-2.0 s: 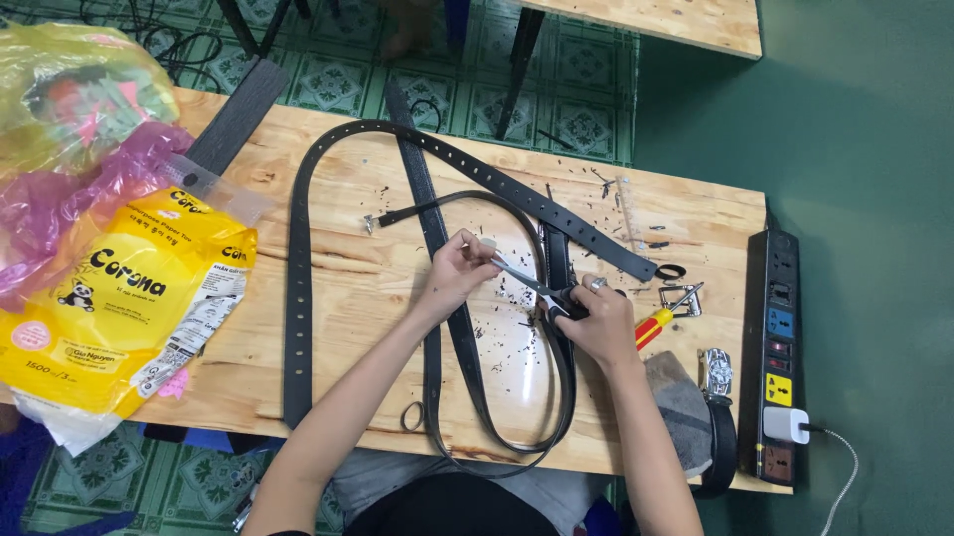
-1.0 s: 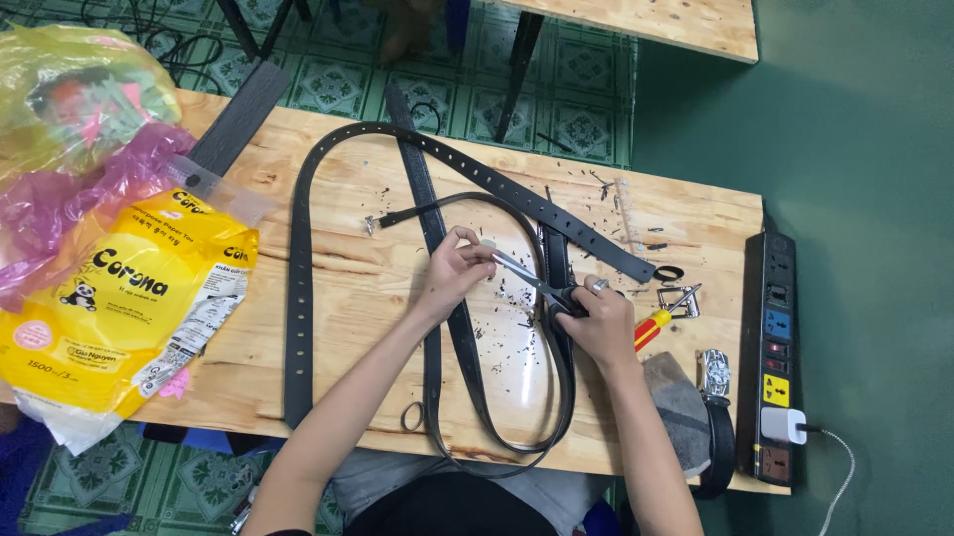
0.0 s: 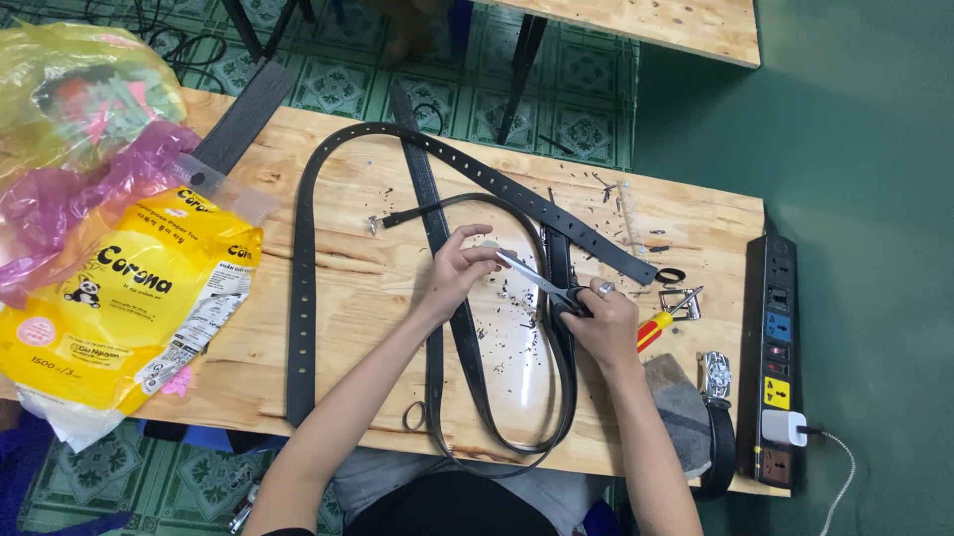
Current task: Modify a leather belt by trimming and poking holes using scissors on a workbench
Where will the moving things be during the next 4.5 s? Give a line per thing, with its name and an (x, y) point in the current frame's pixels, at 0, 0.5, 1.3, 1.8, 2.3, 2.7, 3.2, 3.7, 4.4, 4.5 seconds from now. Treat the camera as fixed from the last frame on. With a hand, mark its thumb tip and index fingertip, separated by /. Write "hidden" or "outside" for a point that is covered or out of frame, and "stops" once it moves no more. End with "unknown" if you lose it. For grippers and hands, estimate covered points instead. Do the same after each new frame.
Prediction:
black-handled scissors: (546, 286) (544, 286) (545, 289) (550, 289) (552, 285) (553, 285) (551, 287) (592, 267) (604, 258) (604, 262)
small translucent tape piece: (489, 247) (488, 248) (491, 256) (493, 256) (491, 248) (500, 252) (509, 257) (490, 247) (489, 259) (490, 259)
left hand: (495, 263)/(491, 229) (497, 258)/(502, 226) (506, 271)/(502, 245) (508, 266)/(500, 246) (479, 241)/(476, 228) (494, 259)/(493, 232) (515, 289)/(516, 249) (488, 251)/(496, 249) (486, 269)/(499, 255) (487, 270)/(498, 256)
right hand: (573, 305)/(584, 311) (570, 306)/(580, 312) (568, 306)/(580, 308) (571, 303)/(582, 297) (575, 302)/(588, 298) (573, 304)/(586, 301) (574, 300)/(581, 306) (578, 293)/(598, 298) (602, 284)/(618, 281) (603, 287)/(632, 284)

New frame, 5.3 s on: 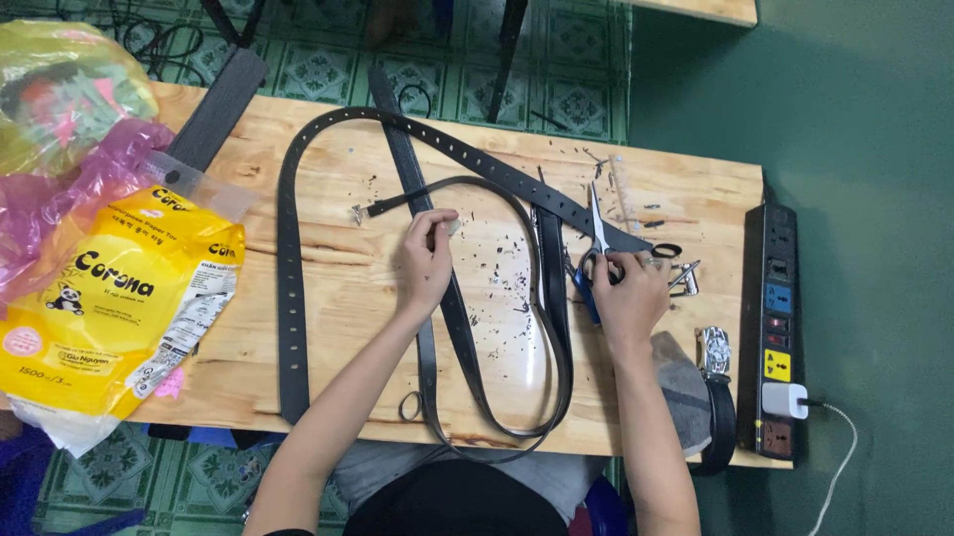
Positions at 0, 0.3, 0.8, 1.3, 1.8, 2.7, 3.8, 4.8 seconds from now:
small translucent tape piece: (452, 226) (454, 227) (461, 226) hidden hidden hidden (514, 291) (518, 291)
left hand: (438, 225)/(457, 220) (445, 229)/(461, 216) (467, 239)/(467, 214) (494, 246)/(503, 247) (510, 260)/(508, 254) (519, 277)/(500, 274) (521, 284)/(513, 285) (522, 286)/(512, 288)
right hand: (606, 255)/(610, 257) (599, 257)/(604, 260) (598, 258)/(601, 261) (590, 257)/(592, 262) (585, 258)/(589, 264) (549, 278)/(549, 281) (523, 288)/(519, 290) (533, 281)/(529, 283)

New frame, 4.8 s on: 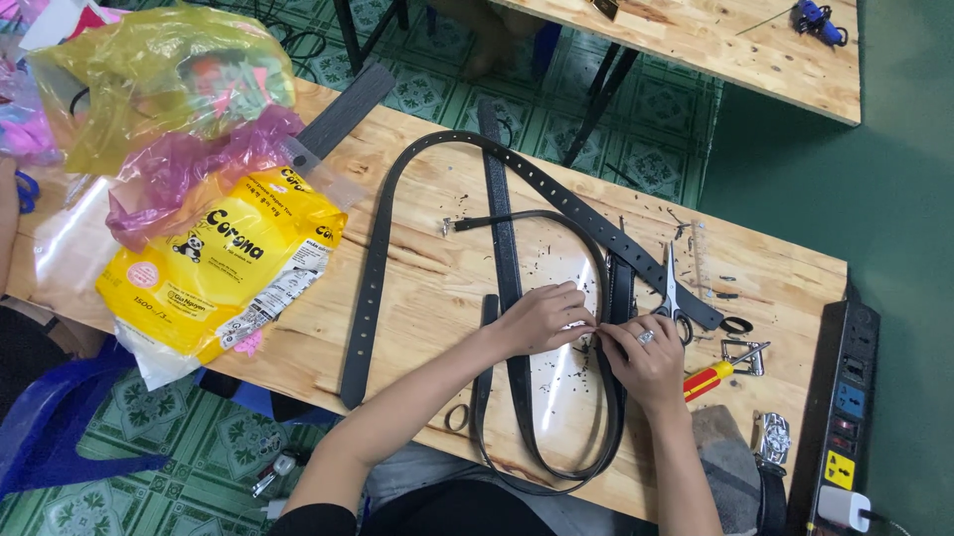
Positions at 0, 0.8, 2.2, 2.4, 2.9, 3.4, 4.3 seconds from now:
black-handled scissors: (671, 299) (671, 299) (671, 299) (671, 299) (671, 299) (675, 301) (720, 312)
small translucent tape piece: (590, 329) (594, 327) (604, 332) (602, 332) (579, 300) (555, 289) (567, 283)
left hand: (595, 326)/(584, 325) (598, 327)/(591, 324) (607, 329)/(603, 330) (608, 329)/(603, 327) (588, 301)/(586, 302) (582, 290)/(583, 285) (572, 280)/(569, 276)
right hand: (607, 323)/(603, 324) (605, 326)/(606, 330) (609, 331)/(610, 331) (605, 330)/(605, 330) (669, 315)/(670, 315) (676, 332)/(685, 328) (662, 325)/(682, 302)

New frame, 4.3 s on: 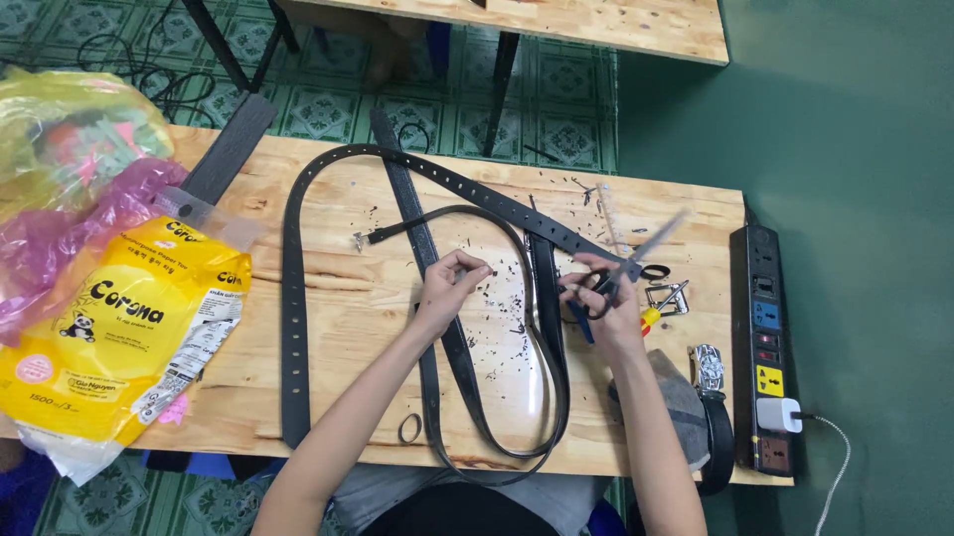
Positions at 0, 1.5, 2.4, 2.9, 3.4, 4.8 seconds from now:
black-handled scissors: (628, 265) (526, 305) (529, 302) (670, 145) (666, 115) (677, 111)
left hand: (489, 267)/(486, 264) (504, 287)/(504, 277) (503, 280)/(496, 267) (494, 274)/(489, 263) (493, 273)/(485, 263) (489, 270)/(481, 258)
right hand: (578, 289)/(592, 264) (536, 334)/(534, 308) (535, 330)/(526, 296) (640, 141)/(650, 179) (633, 108)/(650, 148) (639, 114)/(661, 145)

